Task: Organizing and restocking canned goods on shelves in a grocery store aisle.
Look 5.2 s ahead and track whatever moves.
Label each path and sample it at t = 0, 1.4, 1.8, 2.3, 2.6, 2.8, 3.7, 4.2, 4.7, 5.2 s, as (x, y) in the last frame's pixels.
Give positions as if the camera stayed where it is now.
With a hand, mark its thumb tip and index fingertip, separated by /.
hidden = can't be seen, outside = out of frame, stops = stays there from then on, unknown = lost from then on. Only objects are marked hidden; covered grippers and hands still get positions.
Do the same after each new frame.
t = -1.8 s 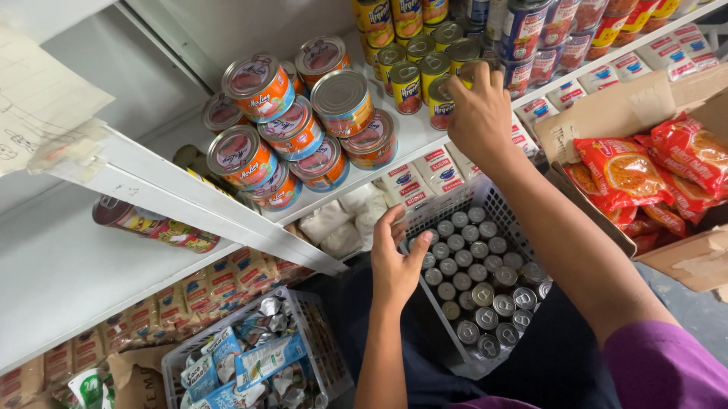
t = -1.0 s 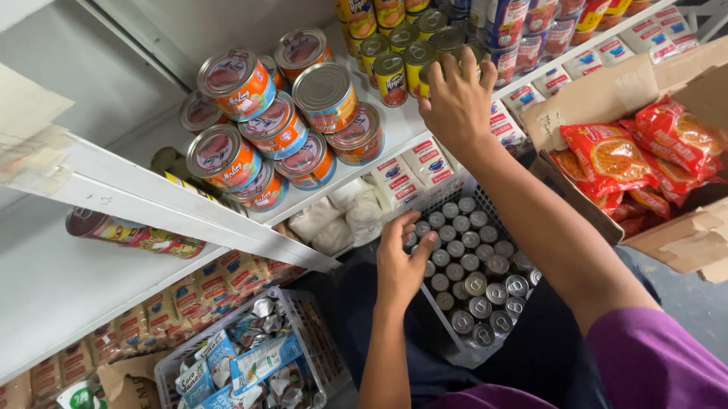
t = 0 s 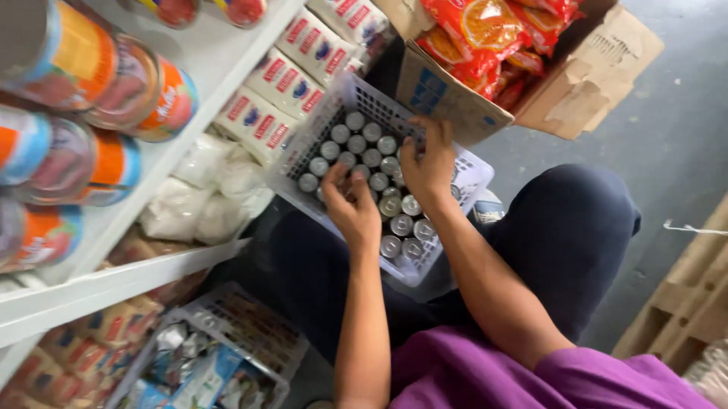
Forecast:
green sardine can with gold lid: (390, 206) (390, 206) (390, 206) (390, 206) (390, 206) (390, 206) (390, 206) (363, 166) (365, 160) (365, 160)
sardine can with yellow stripe: hidden (395, 202) (395, 202) (395, 202) (395, 202) (395, 202) (404, 190) (386, 154) (386, 142) (386, 142)
left hand: (360, 171)/(343, 162) (335, 189)/(329, 175) (348, 190)/(342, 177) (357, 183)/(350, 171) (334, 182)/(326, 172) (299, 189)/(294, 180) (292, 190)/(293, 185) (312, 184)/(311, 178) (352, 178)/(344, 170) (359, 181)/(350, 174)
right hand: (410, 137)/(414, 116) (415, 172)/(409, 164) (395, 237)/(386, 234) (389, 248)/(376, 230) (379, 245)/(378, 217) (376, 238)/(375, 214) (376, 236)/(376, 208) (382, 218)/(372, 188) (382, 232)/(370, 200) (382, 237)/(369, 216)

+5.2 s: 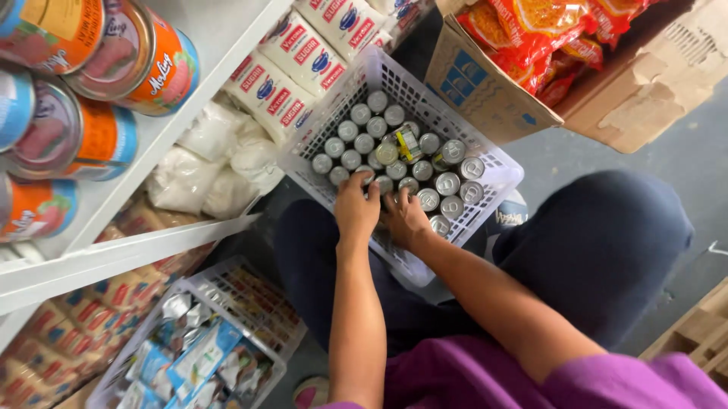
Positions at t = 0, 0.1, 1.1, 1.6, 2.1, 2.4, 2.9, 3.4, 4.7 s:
left hand: (375, 183)/(367, 175) (374, 190)/(366, 184) (425, 188)/(479, 163) unknown
right hand: (392, 235)/(381, 213) (385, 235)/(380, 211) (524, 260)/(475, 162) unknown

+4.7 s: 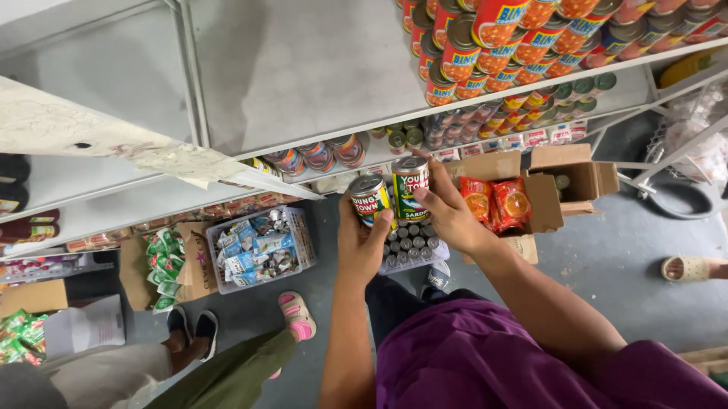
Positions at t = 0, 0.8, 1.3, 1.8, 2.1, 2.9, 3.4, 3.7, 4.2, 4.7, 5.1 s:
Young's Town sardine can, yellow and red label: (371, 200) (339, 208) (302, 190) (275, 146) (256, 154) (232, 104) (220, 93) (223, 90) (222, 88) (224, 93) (230, 97)
Young's Town sardine can, green and yellow label: (412, 189) (404, 163) (381, 120) (357, 76) (294, 86) (265, 83) (273, 72) (271, 71) (270, 72) (268, 77) (271, 86)
left hand: (388, 214)/(367, 189) (366, 213)/(333, 190) (328, 190)/(292, 174) (300, 152)/(261, 133) (277, 158)/(237, 141) (250, 108)/(212, 102) (241, 95)/(199, 87) (244, 94)/(204, 84) (242, 97)/(196, 82) (238, 100)/(206, 88) (236, 96)/(208, 81)
right hand: (420, 193)/(420, 159) (392, 190)/(396, 147) (369, 143)/(381, 100) (344, 96)/(355, 54) (279, 106)/(279, 61) (249, 106)/(252, 65) (259, 91)/(262, 47) (260, 89)/(265, 45) (262, 89)/(267, 50) (244, 98)/(261, 52) (259, 93)/(262, 75)

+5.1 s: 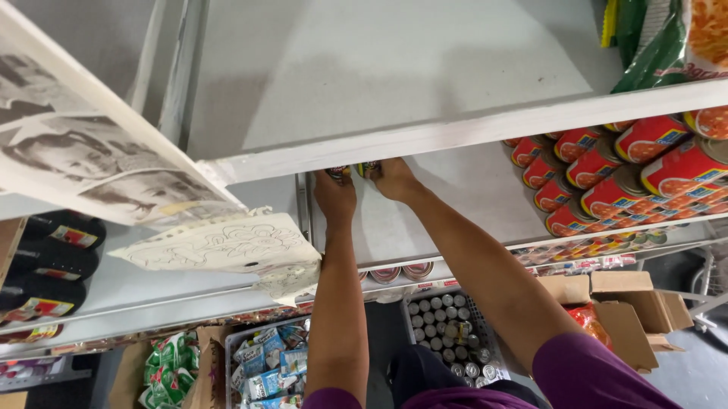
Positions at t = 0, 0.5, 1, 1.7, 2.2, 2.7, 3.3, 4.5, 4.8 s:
Young's Town sardine can, green and yellow label: (369, 169) (366, 177) hidden hidden hidden (344, 164) stops
left hand: (345, 174)/(323, 157) (338, 173)/(330, 166) (337, 169)/(327, 167) (362, 192)/(331, 180) (406, 242)/(396, 226) (412, 244)/(404, 239) (406, 254)/(402, 250) unknown
right hand: (370, 174)/(375, 159) (370, 173)/(367, 170) (361, 163)/(364, 163) (363, 188)/(367, 169) (419, 244)/(416, 220) (438, 271)/(434, 252) (430, 299)/(425, 265) (438, 335)/(436, 323) (438, 338)/(435, 326)

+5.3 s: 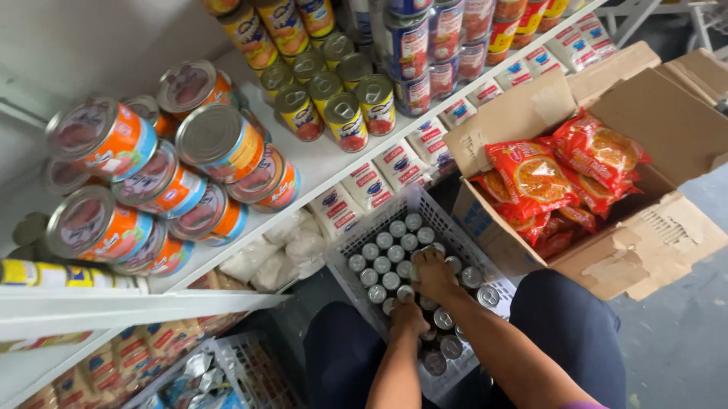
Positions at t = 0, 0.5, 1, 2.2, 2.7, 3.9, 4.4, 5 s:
green sardine can with gold lid: hidden (412, 268) (408, 249) hidden hidden hidden hidden hidden
left hand: (430, 330)/(409, 293) (443, 326)/(440, 295) (427, 308)/(406, 291) unknown
right hand: (414, 288)/(415, 258) (406, 282)/(414, 249) (401, 265)/(416, 242) unknown

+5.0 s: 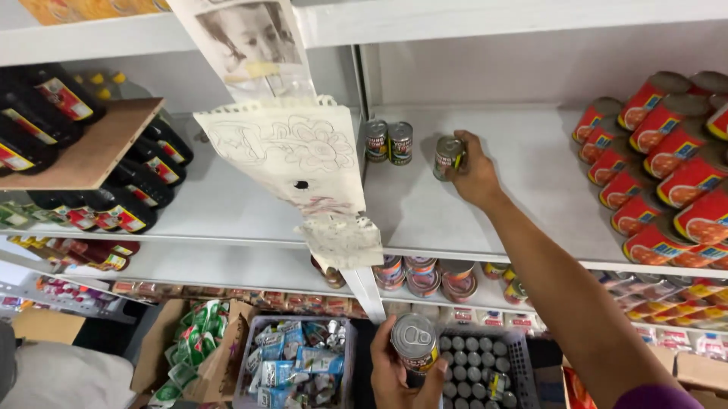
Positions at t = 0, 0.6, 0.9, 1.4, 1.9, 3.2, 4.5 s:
green sardine can with gold lid: (448, 158) (432, 151) stops
Young's Town sardine can, yellow label and silver lid: (415, 343) (414, 344) (413, 338) (421, 322) (458, 272) (479, 176) (461, 142)
left hand: (440, 362)/(392, 320) (438, 363)/(393, 321) (438, 358)/(393, 315) (445, 342)/(398, 301) (482, 291)/(435, 247) (475, 225)/(458, 198) (473, 224)/(459, 203)
right hand: (444, 172)/(458, 134) (431, 165)/(443, 131) (431, 162)/(446, 120) (445, 182)/(468, 153) (477, 305)/(478, 251) (475, 190)/(487, 159) (463, 176)/(486, 136)

